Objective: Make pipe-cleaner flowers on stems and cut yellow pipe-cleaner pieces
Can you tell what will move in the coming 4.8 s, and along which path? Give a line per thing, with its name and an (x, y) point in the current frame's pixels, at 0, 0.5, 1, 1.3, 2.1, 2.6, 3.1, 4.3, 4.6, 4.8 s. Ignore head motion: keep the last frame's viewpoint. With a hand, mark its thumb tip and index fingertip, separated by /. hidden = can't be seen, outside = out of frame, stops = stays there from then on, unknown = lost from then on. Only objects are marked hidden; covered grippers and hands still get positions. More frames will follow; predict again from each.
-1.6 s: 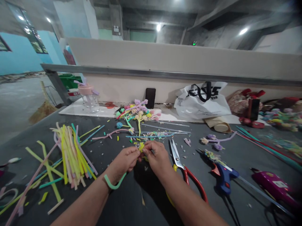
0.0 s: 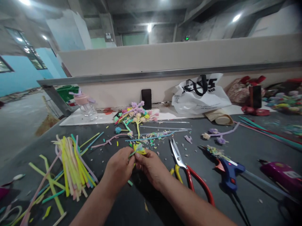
yellow and pastel pipe-cleaner flower with green stem: (139, 150) (139, 150) (139, 150) (142, 147) (141, 147) (142, 147) (138, 149) (134, 155) (135, 154) (133, 156)
left hand: (133, 156)/(134, 157) (133, 155)/(134, 160) (133, 155)/(134, 159) (134, 156)/(137, 158) (128, 147)/(128, 152) (129, 148)/(130, 143) (126, 149)/(128, 148) (129, 150)/(132, 145) (129, 154)/(131, 141) (132, 159)/(135, 146)
right hand: (136, 155)/(135, 155) (136, 157)/(137, 155) (137, 155)/(137, 157) (141, 149)/(142, 153) (140, 150)/(141, 155) (140, 150)/(141, 155) (138, 153)/(138, 157) (132, 156)/(134, 165) (135, 156)/(134, 162) (133, 160)/(132, 166)

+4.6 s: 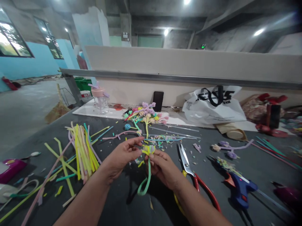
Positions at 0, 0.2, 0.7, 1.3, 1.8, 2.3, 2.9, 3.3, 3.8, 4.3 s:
yellow and pastel pipe-cleaner flower with green stem: (149, 152) (147, 154) (146, 155) (141, 164) (139, 163) (140, 163) (141, 160) (141, 159) (141, 159) (147, 156)
left hand: (143, 151)/(144, 139) (145, 156)/(148, 144) (145, 159)/(148, 145) (141, 169)/(149, 161) (141, 165)/(143, 160) (141, 166)/(144, 160) (142, 167)/(148, 152) (141, 164)/(147, 154) (141, 166)/(147, 157) (145, 166)/(149, 143)
right hand: (150, 154)/(147, 160) (148, 158)/(145, 163) (146, 160)/(144, 167) (141, 169)/(141, 177) (144, 162)/(136, 172) (145, 161)/(141, 172) (145, 162)/(145, 169) (143, 162)/(145, 173) (143, 163)/(147, 177) (150, 161)/(150, 168)

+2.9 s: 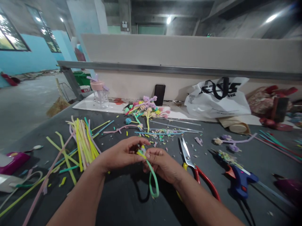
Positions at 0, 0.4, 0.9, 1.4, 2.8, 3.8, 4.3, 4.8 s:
yellow and pastel pipe-cleaner flower with green stem: (143, 153) (142, 152) (142, 153) (149, 149) (166, 141) (164, 139) stops
left hand: (144, 159)/(149, 145) (143, 157)/(148, 148) (143, 159)/(149, 150) (146, 159)/(150, 137) (165, 144)/(164, 141) (161, 140)/(159, 140) (158, 141)/(157, 141) (163, 143)/(160, 141)
right hand: (147, 155)/(146, 162) (144, 155)/(147, 166) (144, 156)/(148, 169) (152, 154)/(151, 160) (169, 144)/(161, 146) (167, 143)/(159, 145) (166, 144)/(161, 149) (166, 142)/(160, 146)

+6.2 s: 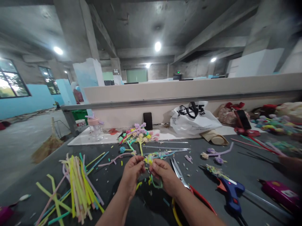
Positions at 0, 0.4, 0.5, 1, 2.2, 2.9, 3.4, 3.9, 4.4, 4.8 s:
yellow and pastel pipe-cleaner flower with green stem: (149, 161) (151, 159) (151, 159) (164, 150) (169, 147) (150, 161) (151, 163) (150, 159) stops
left hand: (146, 162)/(145, 160) (151, 163)/(155, 163) (149, 163)/(154, 161) (148, 165)/(151, 172) unknown
right hand: (153, 163)/(152, 171) (154, 161)/(153, 169) (153, 162)/(153, 169) (164, 153)/(163, 157) (169, 149)/(170, 151) (155, 165)/(156, 171) (153, 166)/(155, 173) (152, 162)/(152, 170) (150, 164)/(152, 175) (151, 164)/(152, 173)

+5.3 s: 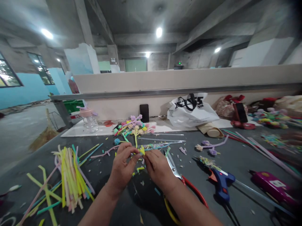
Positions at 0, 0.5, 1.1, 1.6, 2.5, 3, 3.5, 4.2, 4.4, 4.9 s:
yellow and pastel pipe-cleaner flower with green stem: (142, 151) (141, 153) (141, 155) (141, 151) (138, 150) (142, 153) (145, 156) (142, 161) (143, 163) (143, 164)
left hand: (137, 155)/(138, 154) (138, 156)/(139, 156) (138, 156)/(139, 157) (146, 157)/(148, 156) (142, 152)/(142, 158) (145, 155)/(143, 163) (147, 157)/(145, 166) (144, 164)/(141, 172) stops
right hand: (145, 158)/(143, 161) (145, 159)/(143, 162) (145, 159)/(141, 162) (146, 157)/(143, 161) (152, 151)/(148, 149) (148, 153)/(147, 152) (149, 157)/(149, 159) (156, 153)/(153, 154) (154, 162)/(153, 161) (149, 166)/(150, 165)

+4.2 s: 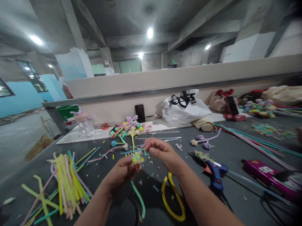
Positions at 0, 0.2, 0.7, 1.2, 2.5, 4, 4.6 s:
yellow and pastel pipe-cleaner flower with green stem: (137, 160) (137, 161) (137, 162) (140, 154) (141, 161) stops
left hand: (138, 162)/(137, 171) (137, 164)/(135, 172) (140, 164)/(137, 173) (137, 160)/(141, 162) (143, 162)/(141, 172) (142, 157)/(141, 167) (142, 159)/(140, 167)
right hand: (149, 151)/(147, 152) (147, 159)/(146, 159) (143, 164)/(144, 162) (140, 161)/(137, 148) (140, 163)/(140, 162) (144, 160)/(141, 160) (142, 159)/(141, 159)

